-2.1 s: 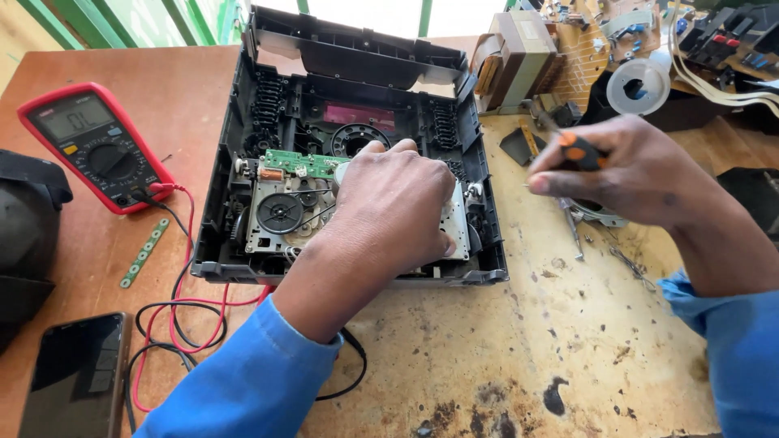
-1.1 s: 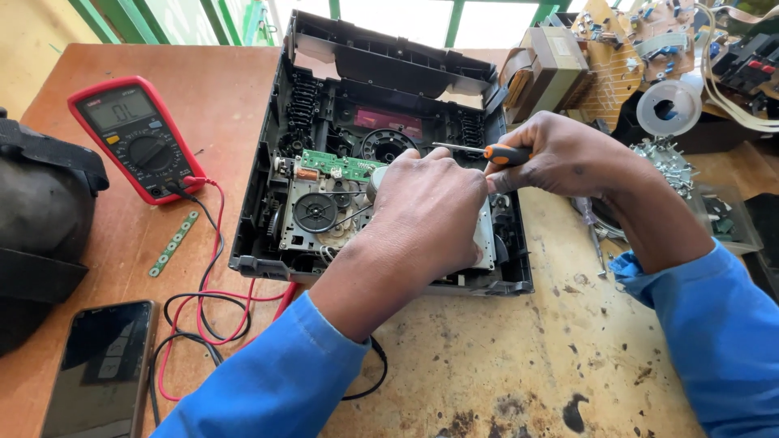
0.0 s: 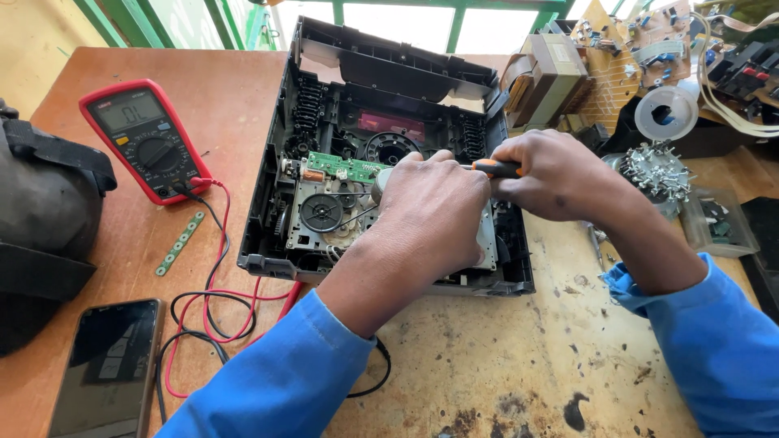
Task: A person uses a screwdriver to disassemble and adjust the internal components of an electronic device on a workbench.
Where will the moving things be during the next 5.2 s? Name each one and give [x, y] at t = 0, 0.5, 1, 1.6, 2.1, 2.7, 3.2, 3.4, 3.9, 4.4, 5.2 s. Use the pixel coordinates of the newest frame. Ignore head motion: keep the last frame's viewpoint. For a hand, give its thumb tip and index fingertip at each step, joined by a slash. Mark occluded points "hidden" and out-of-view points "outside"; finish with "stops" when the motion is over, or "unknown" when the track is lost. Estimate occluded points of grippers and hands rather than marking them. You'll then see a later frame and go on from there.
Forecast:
orange and black screwdriver: [489, 167] [490, 161] [490, 162] [488, 169] [541, 135] [557, 139] [560, 139] [560, 137] [559, 136] [554, 150] [546, 148]
left hand: [476, 249]/[471, 210] [474, 249]/[471, 207] [477, 250]/[473, 208] [474, 247]/[469, 209] [477, 255]/[477, 217] [483, 263]/[481, 221] [478, 261]/[479, 225] [478, 259]/[481, 225] [478, 262]/[479, 225] [487, 263]/[484, 228] [486, 254]/[487, 221]
right hand: [492, 189]/[503, 194] [488, 180]/[505, 194] [492, 189]/[491, 194] [493, 186]/[505, 196] [545, 152]/[551, 133] [541, 148]/[554, 132] [539, 148]/[555, 133] [537, 149]/[555, 132] [537, 145]/[559, 126] [538, 130]/[560, 138] [546, 113]/[554, 123]

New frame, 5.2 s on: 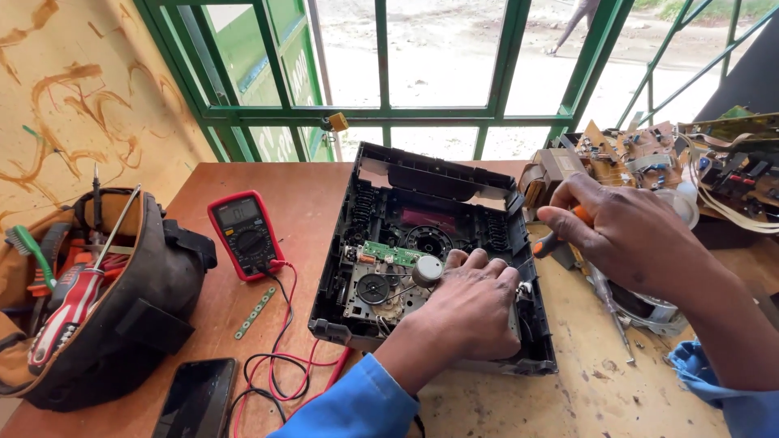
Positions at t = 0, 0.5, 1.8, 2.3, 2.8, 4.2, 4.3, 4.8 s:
left hand: [507, 330]/[508, 301] [503, 314]/[504, 297] [503, 304]/[509, 264] [505, 305]/[510, 265] [504, 307]/[510, 272] stops
right hand: [545, 216]/[555, 221] [544, 213]/[558, 228] [565, 222]/[559, 211] [558, 210]/[558, 220] [551, 208]/[571, 234] [569, 220]/[567, 209] [558, 211]/[559, 211] [552, 212]/[556, 221]

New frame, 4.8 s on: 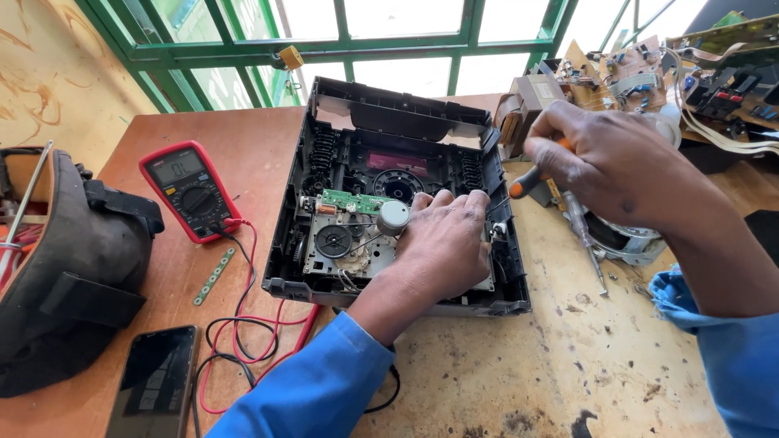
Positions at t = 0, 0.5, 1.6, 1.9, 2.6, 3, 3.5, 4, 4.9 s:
orange and black screwdriver: [528, 181] [532, 185] [689, 248] [677, 256] [675, 245] [666, 251] [638, 256] [630, 276] [639, 284]
right hand: [529, 143]/[533, 154] [530, 153]/[543, 146] [680, 252]/[701, 245] [666, 257]/[686, 258] [671, 245]/[689, 237] [654, 251]/[677, 245] [610, 295]/[608, 262] [611, 297]/[612, 284] [627, 294]/[619, 296]

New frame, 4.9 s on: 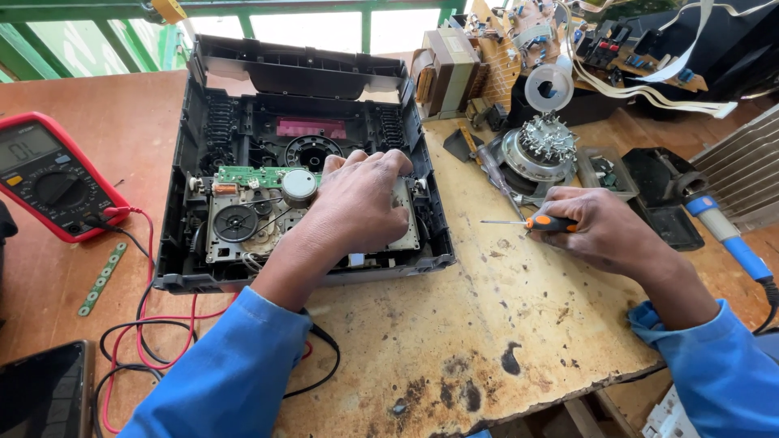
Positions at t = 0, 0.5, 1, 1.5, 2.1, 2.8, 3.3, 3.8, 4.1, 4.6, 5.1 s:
orange and black screwdriver: [545, 224] [532, 225] [440, 229] [412, 256] [413, 246] [419, 257] [414, 259] [411, 256] [408, 249] [471, 170] [461, 205]
small metal screw: [528, 234] hidden hidden hidden hidden hidden hidden hidden hidden hidden [409, 251]
left hand: [400, 211]/[409, 175] [389, 209]/[409, 171] [393, 226]/[407, 175] [392, 225]/[397, 205] [387, 225]/[395, 205] [386, 224]/[394, 203] [386, 219]/[393, 207] [396, 229]/[398, 199] [396, 227]/[402, 179] [394, 245]/[405, 187] [408, 251]/[404, 183]
right hand: [536, 234]/[531, 237] [519, 234]/[521, 230] [427, 241]/[429, 241] [445, 231]/[405, 248] [431, 244]/[412, 234] [434, 245]/[417, 245] [436, 247]/[399, 243] [420, 256]/[412, 247] [418, 251]/[401, 243] [489, 186]/[484, 167] [465, 226]/[458, 200]

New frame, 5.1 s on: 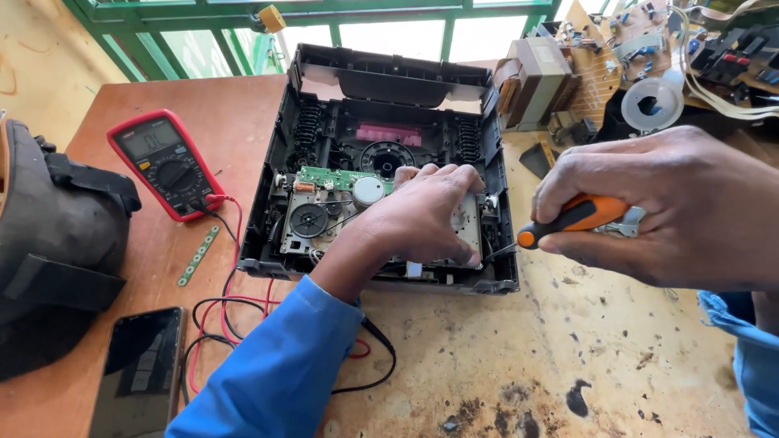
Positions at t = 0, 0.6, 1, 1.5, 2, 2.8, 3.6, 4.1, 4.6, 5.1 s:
orange and black screwdriver: [548, 227] [535, 233] [536, 235] [535, 231] [535, 235] [536, 242] [531, 234] [532, 240] stops
left hand: [479, 266]/[480, 196] [477, 268]/[480, 196] [471, 261]/[480, 202] [470, 261]/[480, 192] [472, 264]/[476, 190] [465, 257]/[472, 216] [461, 256]/[465, 223] [467, 258]/[477, 214] stops
right hand: [551, 249]/[544, 222] [539, 254]/[530, 226] [551, 255]/[541, 204] [529, 216]/[561, 191] [533, 208]/[548, 192] [541, 227]/[545, 192] [560, 228]/[559, 197] [536, 215]/[557, 201] [538, 211]/[564, 197] [558, 239]/[555, 192]

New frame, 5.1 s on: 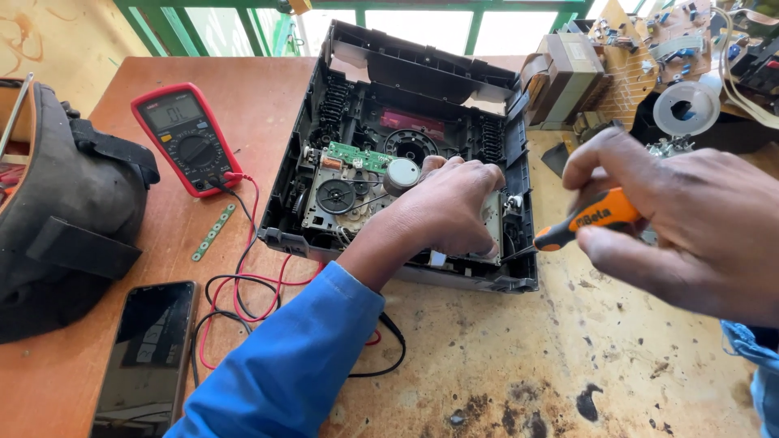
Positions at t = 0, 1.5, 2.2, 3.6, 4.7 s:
orange and black screwdriver: [559, 235] [550, 235] [555, 230] [590, 184] [591, 196]
left hand: [482, 249]/[497, 205] [487, 249]/[502, 182] [488, 249]/[502, 180] [495, 217]/[512, 154] [387, 221]/[417, 134]
right hand: [584, 233]/[583, 186] [566, 220]/[567, 202] [557, 202]/[571, 202] [568, 200]/[595, 205] [556, 204]/[564, 198]

